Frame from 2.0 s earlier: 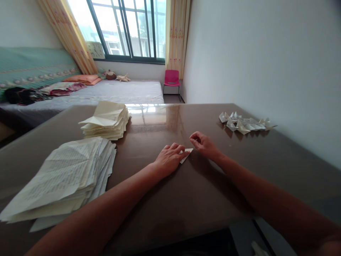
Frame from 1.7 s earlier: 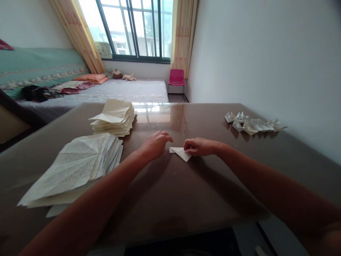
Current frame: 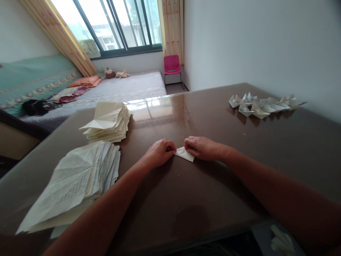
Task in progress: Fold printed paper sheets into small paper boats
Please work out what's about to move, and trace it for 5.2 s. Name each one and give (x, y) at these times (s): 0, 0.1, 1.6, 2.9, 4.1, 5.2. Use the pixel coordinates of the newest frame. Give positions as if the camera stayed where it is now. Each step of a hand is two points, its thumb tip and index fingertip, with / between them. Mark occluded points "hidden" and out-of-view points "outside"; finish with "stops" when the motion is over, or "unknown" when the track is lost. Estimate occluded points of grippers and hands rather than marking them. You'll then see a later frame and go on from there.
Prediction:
small folded printed paper: (184, 153) (184, 153) (187, 151) (178, 143) (183, 146) (187, 149)
left hand: (174, 152)/(175, 153) (173, 152)/(175, 152) (175, 162)/(178, 154) (181, 146)/(175, 133) (178, 145)/(182, 134) (177, 151)/(181, 148)
right hand: (189, 150)/(187, 151) (188, 150)/(187, 151) (197, 144)/(198, 140) (185, 148)/(185, 145) (185, 145)/(184, 141) (195, 149)/(188, 141)

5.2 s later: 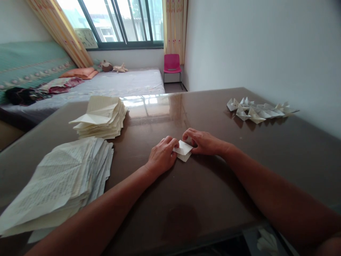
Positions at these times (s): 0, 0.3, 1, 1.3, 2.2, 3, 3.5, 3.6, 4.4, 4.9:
left hand: (174, 152)/(178, 148) (174, 152)/(178, 150) (176, 154)/(177, 154) (176, 154)/(177, 154) (177, 155)/(178, 155) (179, 157)/(183, 155) (181, 157)/(185, 155) (182, 157)/(185, 155) (180, 158)/(184, 155) (178, 153)/(181, 153)
right hand: (191, 150)/(185, 142) (195, 151)/(186, 151) (190, 153)/(181, 154) (189, 155)/(185, 155) (184, 157)/(183, 152) (190, 152)/(186, 147) (193, 152)/(191, 152) (194, 150)/(192, 151) (194, 153)/(188, 149) (191, 151)/(187, 150)

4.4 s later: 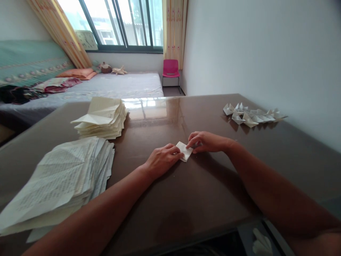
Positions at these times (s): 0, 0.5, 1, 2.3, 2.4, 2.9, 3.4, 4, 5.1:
left hand: (180, 158)/(184, 155) (178, 153)/(180, 153) (176, 149)/(176, 151) (177, 147)/(176, 147) (177, 147)/(176, 146) (180, 155)/(184, 151) (179, 158)/(183, 151) (174, 156)/(177, 153) (175, 155)/(177, 155)
right hand: (193, 153)/(187, 150) (191, 151)/(186, 151) (187, 146)/(187, 148) (189, 146)/(186, 147) (189, 147)/(186, 147) (190, 144)/(187, 145) (195, 150)/(187, 151) (194, 147)/(183, 146) (189, 150)/(193, 148)

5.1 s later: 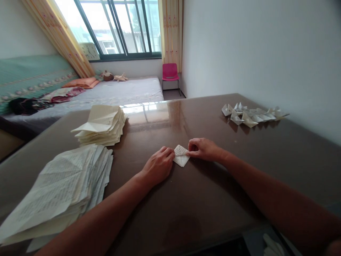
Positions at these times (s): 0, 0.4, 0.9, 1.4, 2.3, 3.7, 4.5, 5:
left hand: (172, 160)/(175, 160) (174, 153)/(179, 146) (171, 154)/(175, 151) (172, 160)/(175, 158) (170, 156)/(170, 157) (175, 164)/(180, 157) (168, 168)/(170, 165) (165, 168)/(165, 169)
right hand: (187, 154)/(191, 152) (185, 151)/(186, 151) (187, 160)/(182, 145) (187, 159)/(182, 157) (183, 154)/(185, 156) (185, 157)/(178, 155) (193, 161)/(187, 159) (193, 160)/(189, 160)

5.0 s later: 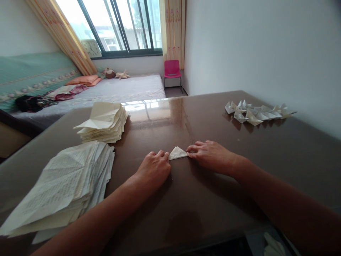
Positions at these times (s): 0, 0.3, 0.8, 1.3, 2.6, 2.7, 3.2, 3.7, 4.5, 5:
small folded printed paper: (178, 153) (179, 152) (177, 153) (176, 145) (175, 147) (175, 146) (175, 146) (174, 147) (174, 144) (175, 144)
left hand: (165, 166)/(166, 167) (174, 160)/(178, 154) (175, 163)/(180, 155) (176, 155)/(179, 149) (171, 149)/(172, 145) (171, 149)/(173, 145) (170, 152)/(175, 142) (173, 149)/(176, 141) (173, 147)/(176, 138) (173, 147)/(172, 141)
right hand: (194, 158)/(190, 158) (185, 154)/(179, 150) (182, 170)/(175, 148) (182, 163)/(177, 144) (180, 149)/(177, 146) (181, 149)/(177, 144) (181, 149)/(177, 144) (179, 151)/(175, 145) (178, 147)/(170, 138) (181, 146)/(180, 141)

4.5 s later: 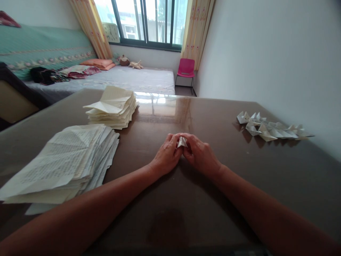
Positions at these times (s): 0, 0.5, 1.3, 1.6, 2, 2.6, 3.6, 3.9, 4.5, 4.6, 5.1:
left hand: (180, 147)/(184, 137) (180, 146)/(179, 140) (177, 151)/(183, 148) (174, 154)/(182, 152) (173, 157)/(183, 153) (172, 161)/(182, 156) (174, 162)/(185, 157) (177, 162)/(185, 156) (177, 162)/(183, 158) stops
right hand: (186, 147)/(179, 136) (188, 147)/(188, 141) (186, 148)/(185, 148) (186, 149)/(184, 150) (187, 150)/(181, 152) (188, 151)/(178, 152) (195, 145)/(183, 138) (190, 156)/(180, 148) (189, 161)/(182, 156) stops

